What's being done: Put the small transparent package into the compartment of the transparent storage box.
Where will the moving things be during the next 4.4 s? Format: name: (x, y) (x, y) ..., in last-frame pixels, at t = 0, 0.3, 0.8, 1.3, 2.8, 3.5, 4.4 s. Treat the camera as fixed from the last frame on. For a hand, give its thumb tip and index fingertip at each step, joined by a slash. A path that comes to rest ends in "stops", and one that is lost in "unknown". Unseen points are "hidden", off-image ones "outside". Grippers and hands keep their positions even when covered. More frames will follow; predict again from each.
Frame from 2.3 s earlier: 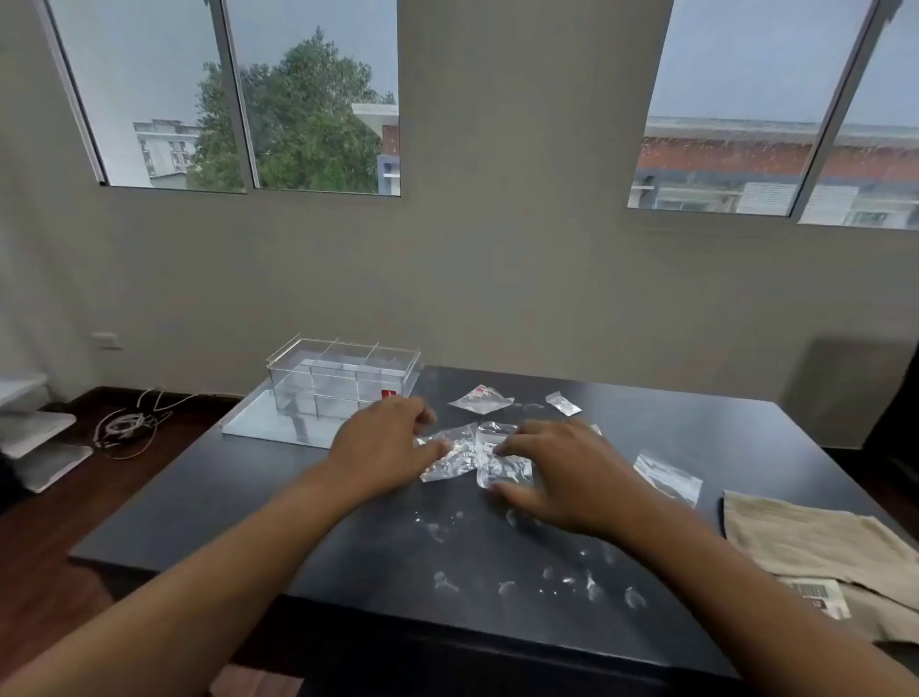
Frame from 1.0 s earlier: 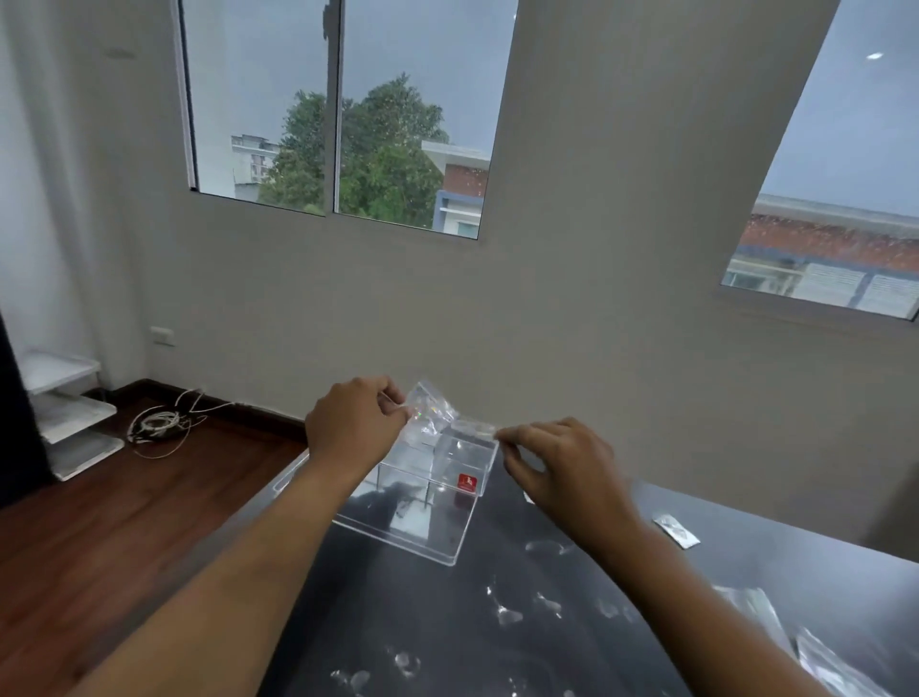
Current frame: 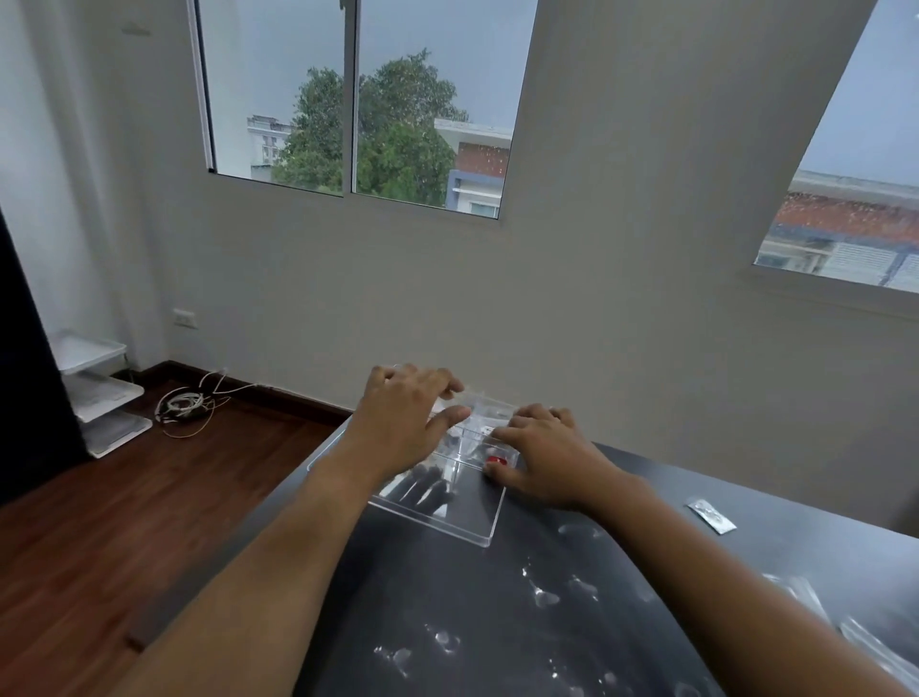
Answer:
small clear bag of glittery pieces: (449, 417) (456, 428) (457, 432) (452, 436) (435, 448) stops
small clear bag of silvery pieces: (490, 430) (490, 433) (492, 433) (489, 430) hidden hidden (491, 450)
small clear bag of pink and white pieces: hidden hidden hidden hidden (604, 485) (610, 448) (418, 380)
small clear bag of white pieces: (798, 595) (798, 595) (798, 595) (798, 595) (782, 612) (758, 513) (500, 359)
left hand: (468, 405)/(459, 388) (464, 429)/(453, 416) (469, 427)/(464, 424) (490, 452)/(473, 403) (606, 500)/(604, 480) (596, 451)/(598, 450) (393, 388)/(399, 378)
right hand: (486, 460)/(487, 436) (485, 453)/(488, 435) (485, 452)/(486, 438) (487, 452)/(485, 436) (757, 628)/(735, 561) (749, 475)/(763, 529) (533, 364)/(543, 359)

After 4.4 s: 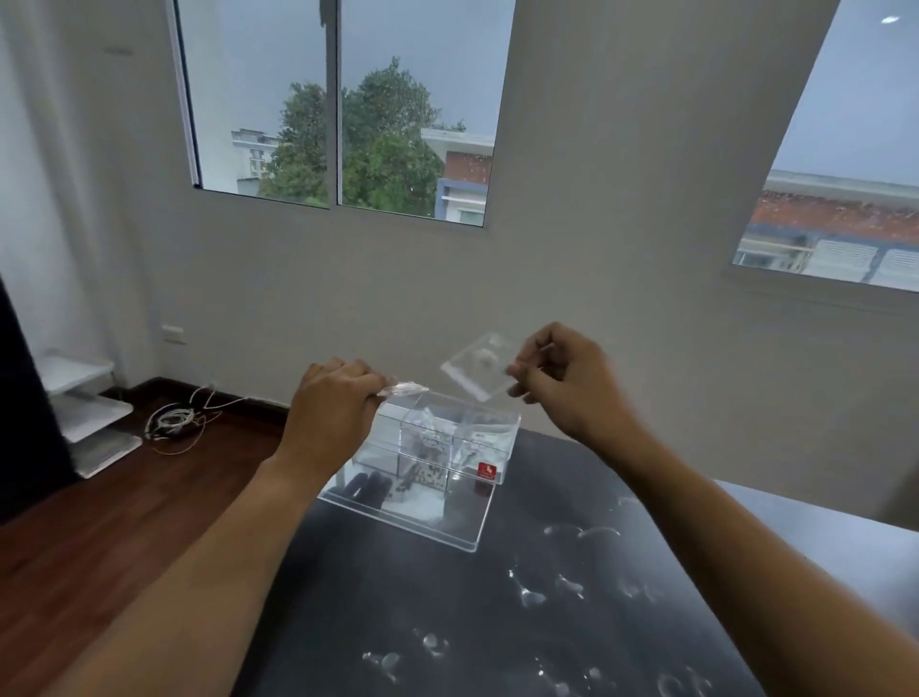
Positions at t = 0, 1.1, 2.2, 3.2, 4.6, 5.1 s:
small clear bag of pink and white pieces: (405, 389) (399, 396) (396, 412) (395, 413) hidden hidden
small clear bag of white pieces: (481, 366) (432, 391) (417, 415) (415, 419) hidden hidden
shiny clear zip bag: hidden hidden hidden hidden (861, 668) (899, 582)
left hand: (380, 397)/(386, 388) (387, 401)/(397, 396) (392, 408)/(412, 395) (386, 409)/(401, 404) (737, 538)/(711, 523) (683, 506)/(715, 511)
right hand: (515, 370)/(524, 365) (461, 405)/(472, 406) (437, 423)/(441, 437) (426, 418)/(425, 434) outside/(867, 660) outside/(870, 531)

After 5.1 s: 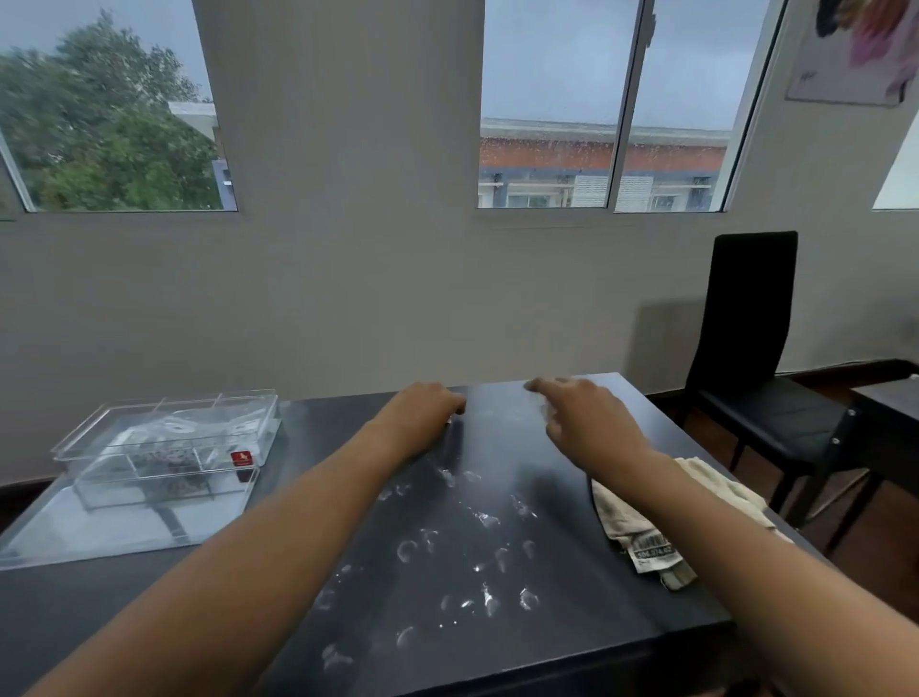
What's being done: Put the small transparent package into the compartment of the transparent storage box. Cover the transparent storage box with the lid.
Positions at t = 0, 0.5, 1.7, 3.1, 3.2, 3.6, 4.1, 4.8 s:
shiny clear zip bag: (547, 410) (458, 366) (225, 420) (231, 429) (230, 430) (216, 430) (203, 430) hidden
transparent storage box lid: (122, 523) (122, 523) (122, 523) (122, 523) (122, 523) (122, 523) (111, 537) (52, 470)
left hand: (427, 414)/(454, 409) (357, 377)/(362, 387) (152, 426)/(180, 404) (156, 431)/(178, 444) (163, 433)/(183, 446) (141, 432)/(170, 415) (106, 527)/(110, 508) (36, 479)/outside
right hand: (558, 413)/(527, 383) (471, 364)/(448, 346) (205, 453)/(208, 391) (227, 447)/(249, 438) (230, 445)/(248, 440) (201, 439)/(207, 421) (193, 543)/(210, 538) (176, 421)/(194, 420)

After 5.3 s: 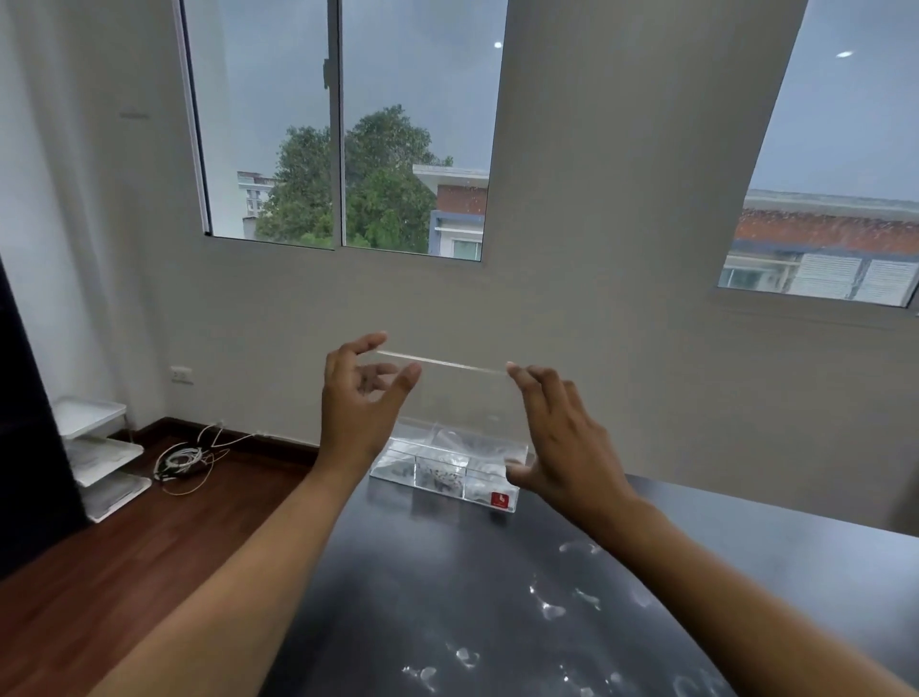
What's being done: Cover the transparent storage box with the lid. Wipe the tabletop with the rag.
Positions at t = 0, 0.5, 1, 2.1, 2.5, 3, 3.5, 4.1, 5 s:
transparent storage box lid: (448, 400) (458, 433) (457, 444) (453, 448) (450, 445) stops
left hand: (415, 367)/(388, 341) (401, 417)/(405, 405) (399, 430)/(403, 418) (399, 432)/(390, 424) (416, 437)/(414, 432) (420, 440)/(419, 434) (525, 481)/(512, 450) outside (829, 604)/(810, 591)
right hand: (509, 467)/(514, 365) (493, 481)/(507, 405) (493, 486)/(504, 423) (497, 499)/(500, 435) (467, 472)/(481, 431) (471, 471)/(486, 431) (655, 503)/(653, 481) outside (887, 632)/(901, 624)

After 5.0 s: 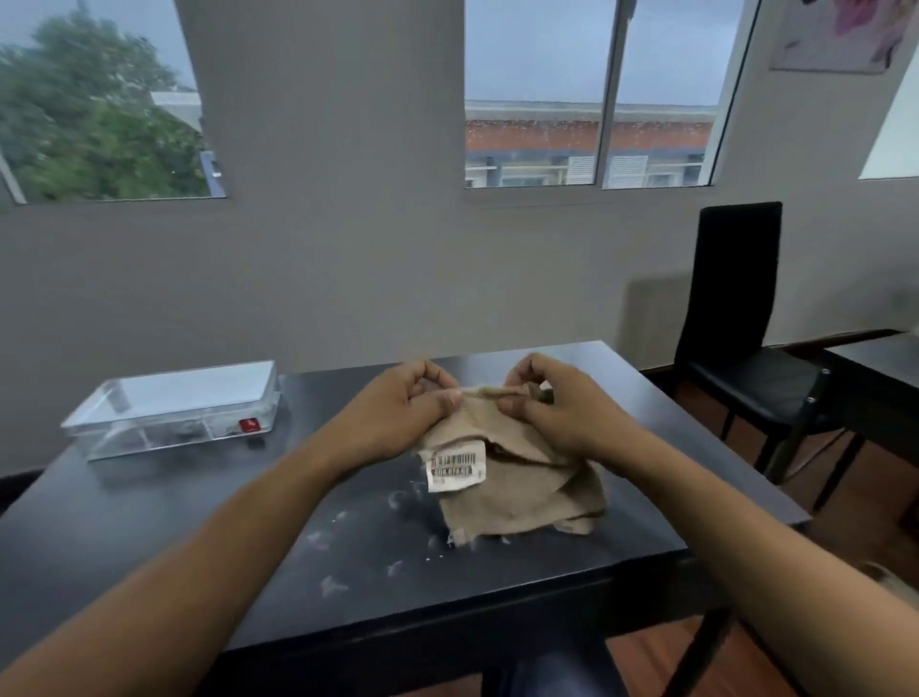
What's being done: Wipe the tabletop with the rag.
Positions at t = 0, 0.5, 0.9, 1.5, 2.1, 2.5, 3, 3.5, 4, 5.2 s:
beige rag with label: (510, 467) (410, 469) (321, 493) (365, 454) (302, 488) (308, 528) (207, 591) (191, 585) (292, 517) (533, 486)
left hand: (459, 395)/(454, 393) (230, 460)/(232, 470) (148, 515)/(179, 497) (158, 516)/(180, 493) (148, 510)/(176, 491) (109, 533)/(135, 509) (98, 537)/(134, 508) (91, 542)/(140, 506) (119, 532)/(155, 501) (306, 522)/(312, 474)
right hand: (502, 401)/(510, 392) (397, 464)/(387, 424) (318, 485)/(300, 463) (357, 448)/(350, 423) (272, 478)/(271, 438) (285, 507)/(278, 467) (164, 582)/(166, 528) (136, 584)/(163, 519) (246, 496)/(269, 461) (491, 468)/(499, 424)

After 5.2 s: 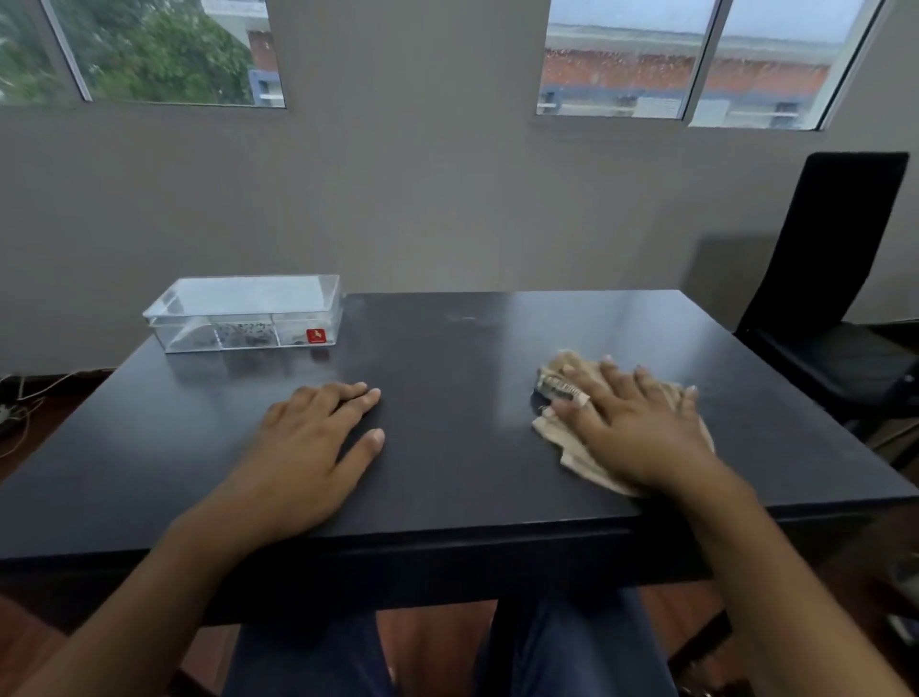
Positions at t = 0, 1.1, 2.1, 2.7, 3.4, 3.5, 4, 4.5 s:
beige rag with label: (615, 424) (557, 329) (666, 352) (655, 455) (628, 312) (612, 314) (558, 419) (442, 445)
left hand: (377, 433)/(377, 391) (384, 411)/(377, 389) (413, 420)/(406, 394) (478, 404)/(476, 375) (504, 376)/(511, 352) (500, 376)/(511, 353) (446, 395)/(452, 374) (241, 433)/(255, 405)
right hand: (562, 404)/(569, 362) (515, 318)/(527, 292) (630, 330)/(634, 304) (638, 469)/(612, 404) (584, 289)/(602, 281) (576, 303)/(588, 286) (514, 421)/(514, 372) (392, 447)/(384, 400)

